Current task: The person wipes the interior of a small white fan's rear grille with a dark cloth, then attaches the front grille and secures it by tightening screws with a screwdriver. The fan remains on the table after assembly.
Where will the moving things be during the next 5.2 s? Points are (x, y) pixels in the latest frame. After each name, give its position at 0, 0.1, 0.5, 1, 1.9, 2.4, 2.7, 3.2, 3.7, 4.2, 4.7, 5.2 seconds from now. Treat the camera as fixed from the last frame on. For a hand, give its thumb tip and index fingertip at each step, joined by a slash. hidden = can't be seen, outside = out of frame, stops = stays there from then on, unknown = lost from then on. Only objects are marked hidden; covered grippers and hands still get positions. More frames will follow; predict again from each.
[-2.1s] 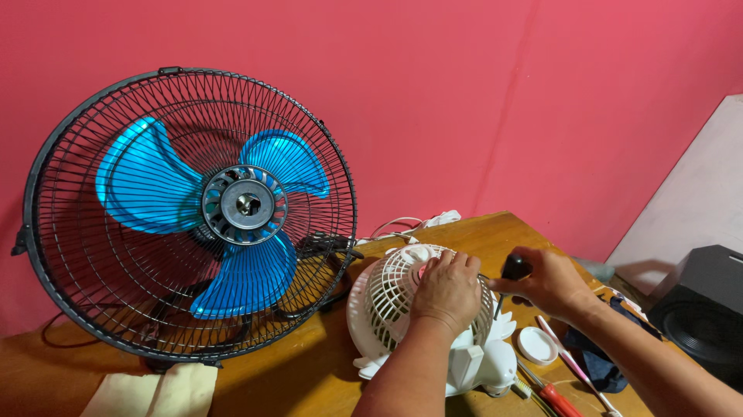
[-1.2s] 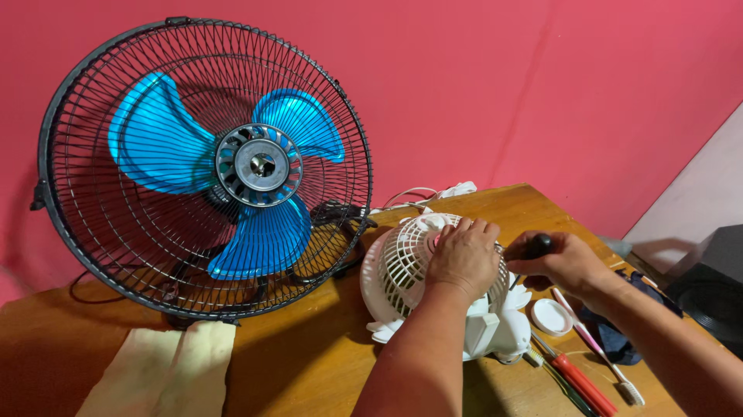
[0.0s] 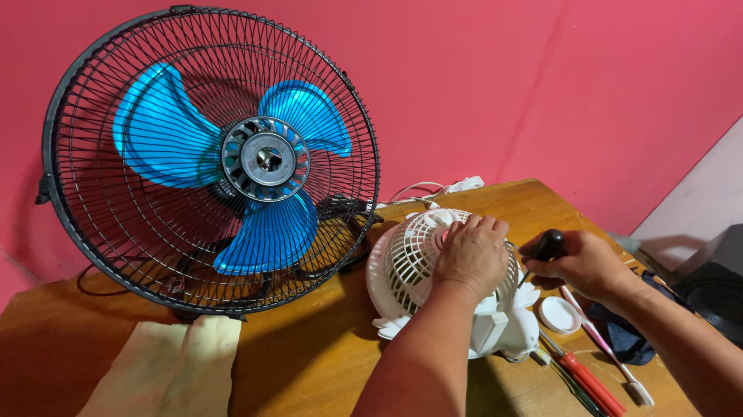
black-handled screwdriver: (541, 253) (539, 253) (534, 254) (535, 253) (530, 254) (536, 258) (538, 256) (535, 254) (533, 251) (540, 255) (606, 260) (601, 311)
left hand: (505, 252)/(500, 237) (506, 252)/(500, 237) (505, 254)/(500, 238) (505, 252)/(501, 238) (504, 256)/(499, 240) (502, 256)/(499, 241) (505, 252)/(499, 241) (508, 258)/(500, 241) (505, 253)/(499, 241) (504, 253)/(497, 239) (499, 258)/(508, 254) (514, 275)/(525, 284)
right hand: (525, 264)/(523, 258) (523, 266)/(535, 263) (525, 267)/(520, 253) (519, 265)/(517, 254) (517, 267)/(533, 259) (523, 270)/(522, 261) (519, 264)/(532, 258) (515, 267)/(520, 263) (517, 265)/(519, 254) (521, 256)/(527, 256) (588, 268)/(595, 277) (594, 332)/(599, 314)

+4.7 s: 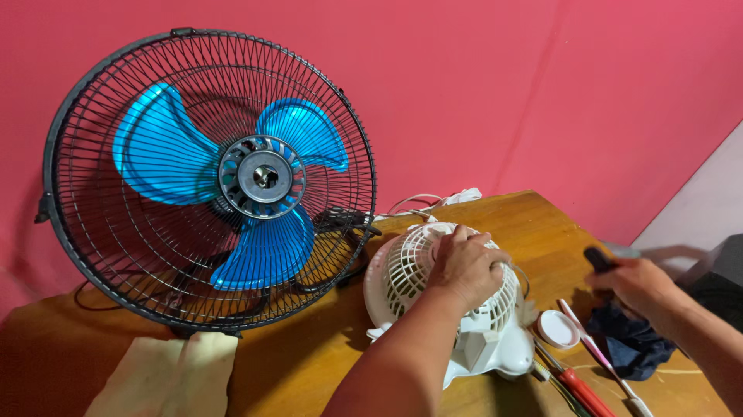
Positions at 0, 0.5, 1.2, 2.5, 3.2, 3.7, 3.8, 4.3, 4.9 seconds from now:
black-handled screwdriver: (605, 270) (602, 321) (574, 322) (559, 309) (550, 300) (549, 302) (550, 302) (588, 269) (563, 280)
left hand: (497, 268)/(506, 264) (512, 285)/(523, 295) (490, 318)/(497, 249) (491, 336)/(519, 269) (492, 333)/(522, 269) (493, 332)/(521, 267) (494, 333)/(521, 268) (504, 333)/(521, 268) (509, 335)/(522, 265)
right hand: (587, 277)/(595, 287) (595, 342)/(600, 324) (564, 336)/(571, 328) (535, 312)/(536, 313) (525, 305)/(535, 301) (525, 309)/(535, 305) (524, 307)/(535, 306) (576, 261)/(577, 266) (549, 277)/(557, 279)

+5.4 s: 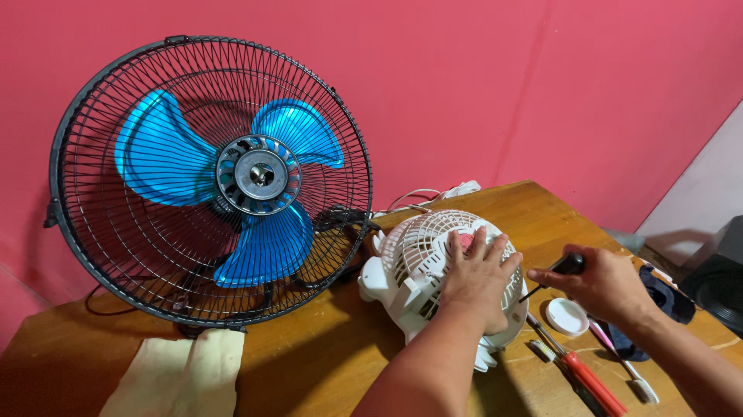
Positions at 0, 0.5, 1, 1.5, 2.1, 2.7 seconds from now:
black-handled screwdriver: (555, 273) (553, 266) (553, 269) (552, 268) (554, 270) (597, 273)
left hand: (493, 319)/(517, 251) (494, 320)/(517, 252) (493, 318)/(517, 253) (492, 317)/(516, 252) (493, 319)/(517, 253) (513, 310)/(521, 258)
right hand: (537, 280)/(572, 280) (540, 271)/(562, 263) (540, 276)/(561, 266) (533, 275)/(553, 262) (531, 277)/(545, 266) (585, 288)/(586, 272)

